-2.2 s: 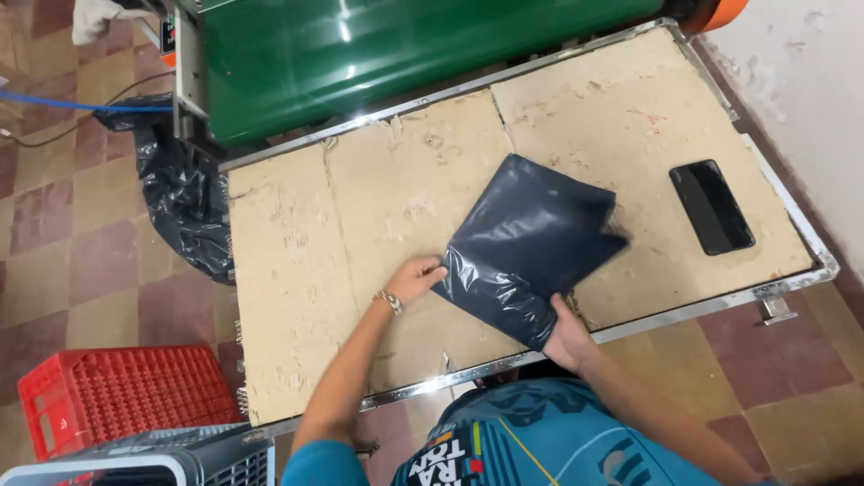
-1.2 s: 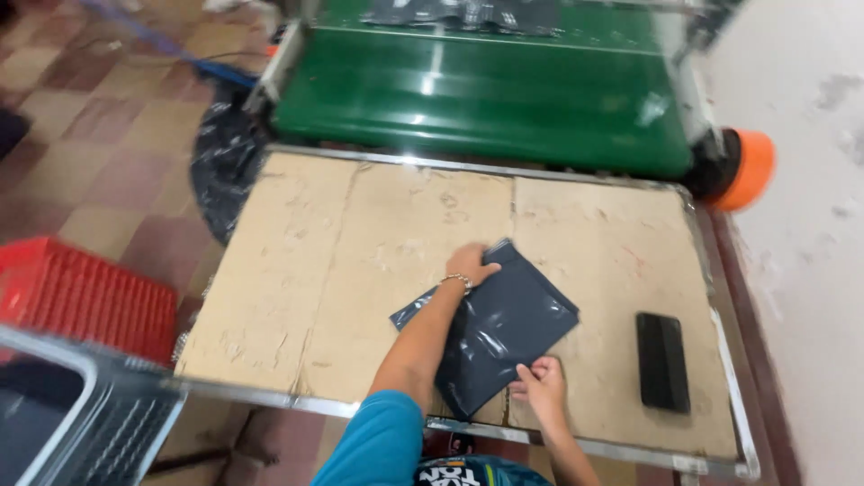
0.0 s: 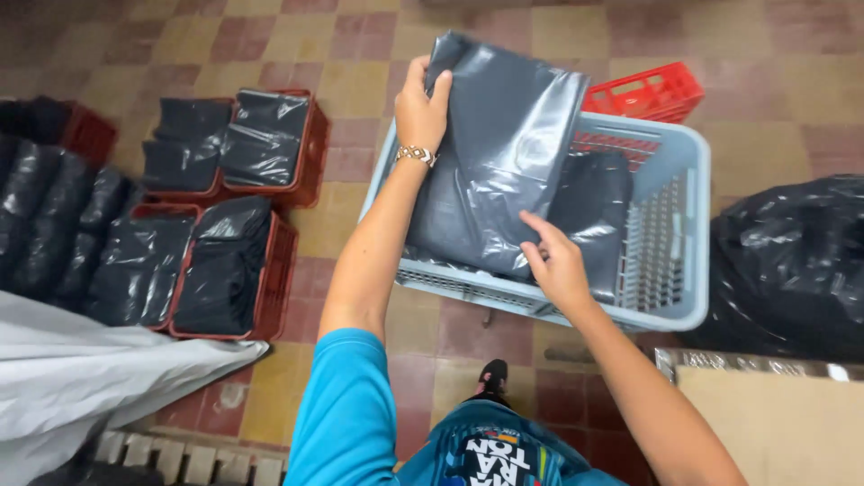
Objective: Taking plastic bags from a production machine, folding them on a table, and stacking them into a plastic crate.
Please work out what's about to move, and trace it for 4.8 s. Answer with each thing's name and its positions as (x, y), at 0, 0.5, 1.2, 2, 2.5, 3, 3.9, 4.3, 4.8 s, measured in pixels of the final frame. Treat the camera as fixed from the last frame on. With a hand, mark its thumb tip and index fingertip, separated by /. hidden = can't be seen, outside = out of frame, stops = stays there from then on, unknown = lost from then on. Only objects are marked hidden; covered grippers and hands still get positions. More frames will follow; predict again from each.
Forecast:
folded black plastic bag: (502, 151) (454, 207) (449, 195) (469, 205) (469, 205) hidden hidden hidden hidden
left hand: (449, 78)/(441, 70) (428, 149)/(419, 134) (502, 170)/(455, 148) (590, 282)/(591, 269) outside outside outside outside outside
right hand: (528, 248)/(527, 219) (481, 264)/(479, 255) (411, 257)/(429, 253) (802, 477)/(803, 458) outside outside outside outside outside

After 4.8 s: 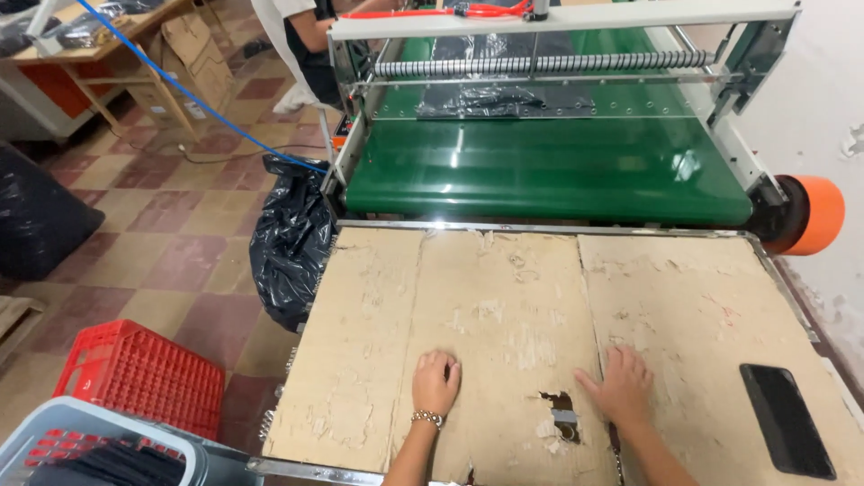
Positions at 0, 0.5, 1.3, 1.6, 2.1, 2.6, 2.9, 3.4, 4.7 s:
black plastic bag: (506, 85) (506, 85) (506, 85) (506, 85) (506, 85) (506, 85) (506, 85) (517, 142) (539, 284)
left hand: (456, 365)/(452, 368) (456, 364)/(451, 369) (455, 364)/(451, 368) (455, 364)/(450, 369) (456, 347)/(453, 354) (498, 258)/(494, 264) (497, 222)/(502, 233) (459, 204)/(469, 219) (461, 176)/(442, 160)
right hand: (576, 370)/(607, 358) (572, 369)/(598, 342) (572, 369)/(597, 341) (571, 369)/(597, 342) (571, 370)/(598, 346) (574, 373)/(603, 346) (572, 377)/(599, 348) (591, 362)/(601, 345) (682, 335)/(672, 331)

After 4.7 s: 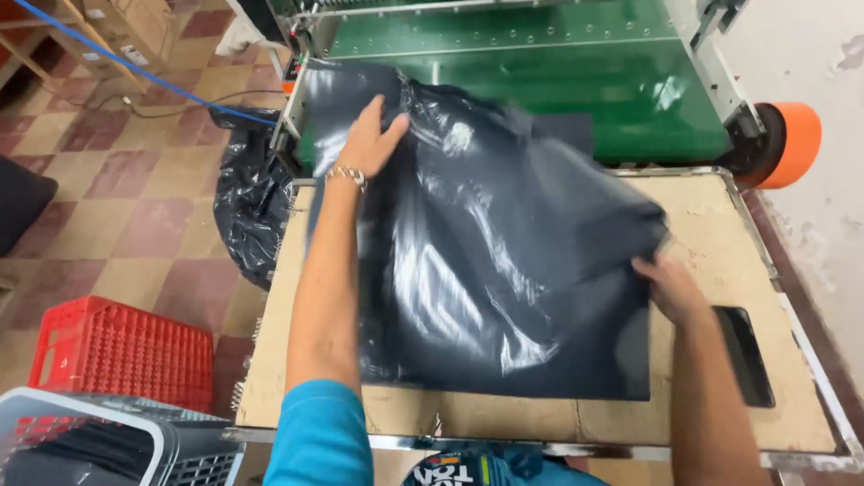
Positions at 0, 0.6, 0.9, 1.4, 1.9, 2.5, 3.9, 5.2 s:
black plastic bag: (486, 243) (460, 227) (462, 244) (461, 276) (463, 250) (484, 183) (479, 232) (474, 281)
left hand: (402, 124)/(382, 105) (335, 323)/(320, 331) (314, 326)/(315, 329) (340, 378)/(321, 374) (411, 331)/(388, 302) (430, 223)/(417, 199) (404, 222)/(400, 198) (338, 335)/(340, 340)
right hand: (643, 276)/(633, 272) (619, 329)/(625, 332) (639, 326)/(643, 329) (627, 390)/(650, 380) (537, 325)/(559, 294) (511, 215)/(525, 191) (532, 222)/(529, 204) (622, 335)/(617, 350)

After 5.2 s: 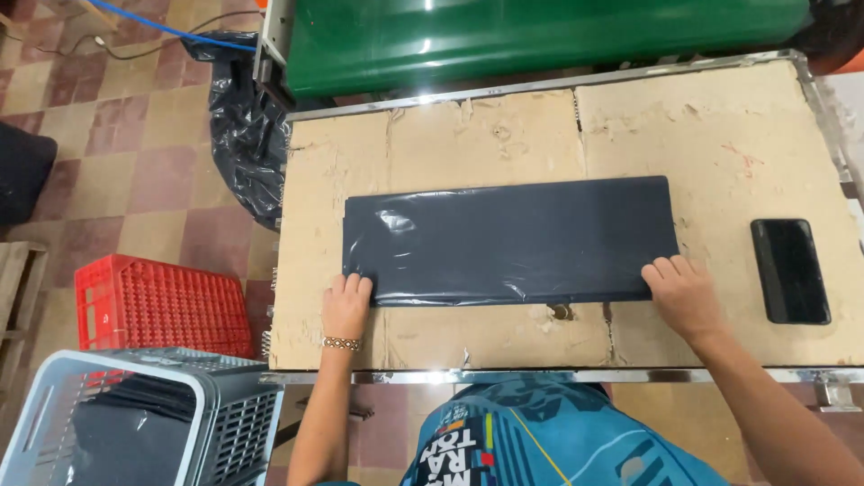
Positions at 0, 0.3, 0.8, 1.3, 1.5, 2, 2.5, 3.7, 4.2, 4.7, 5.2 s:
black plastic bag: (510, 243) (510, 244) (517, 239) (505, 253) (509, 273) (507, 303) (586, 274) (607, 287) (568, 326) outside outside
left hand: (358, 288)/(361, 293) (412, 304)/(396, 273) (417, 253)/(386, 231) (413, 242)/(376, 213) (416, 318)/(389, 271) (488, 351)/(474, 343) (486, 258)/(475, 271) (545, 231)/(523, 214) (520, 315)/(510, 301) outside outside
right hand: (664, 269)/(659, 285) (585, 302)/(590, 278) (570, 250)/(604, 215) (592, 202)/(626, 177) (557, 246)/(577, 221) (482, 353)/(468, 332) (581, 327)/(564, 317) (592, 320)/(599, 296) (604, 251)/(613, 229) (309, 396)/(303, 369) (157, 464)/(111, 442)

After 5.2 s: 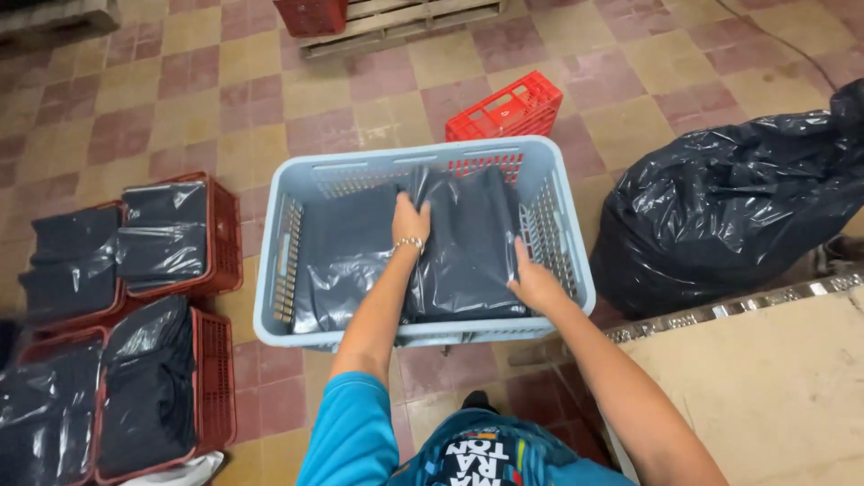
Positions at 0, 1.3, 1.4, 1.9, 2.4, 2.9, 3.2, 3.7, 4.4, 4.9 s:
black plastic bag: (466, 246) (583, 304) stops
left hand: (427, 205)/(408, 195) outside outside outside outside outside outside outside outside outside

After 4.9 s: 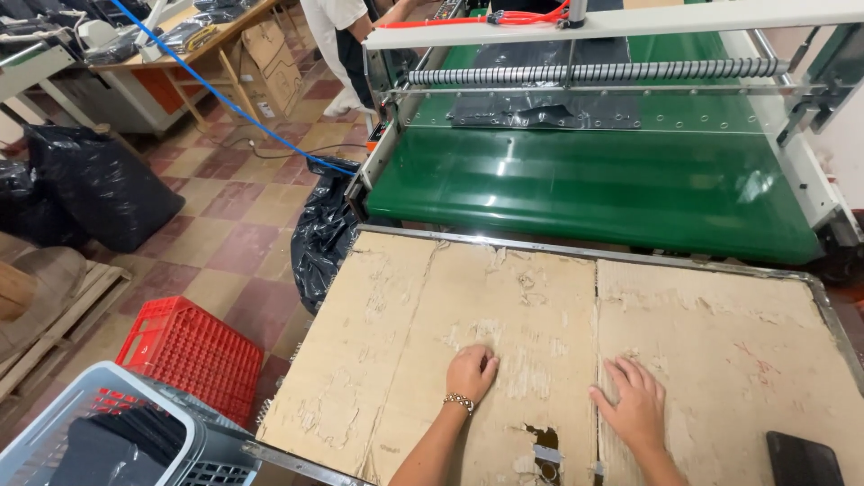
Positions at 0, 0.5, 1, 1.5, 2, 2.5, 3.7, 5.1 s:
black plastic bag: (549, 94) (549, 94) (549, 94) (549, 94) (549, 94) (549, 94) (500, 326) (518, 312)
left hand: (495, 358)/(490, 363) (494, 359)/(490, 364) (495, 359)/(490, 364) (494, 358)/(490, 364) (510, 295)/(508, 304) (515, 238)/(521, 253) (386, 452)/(376, 426) (359, 375)/(352, 388)
right hand: (591, 388)/(606, 362) (591, 388)/(606, 362) (592, 388)/(606, 362) (591, 389)/(607, 363) (592, 391)/(606, 365) (590, 389)/(602, 367) (635, 392)/(624, 396) (681, 426)/(700, 420)

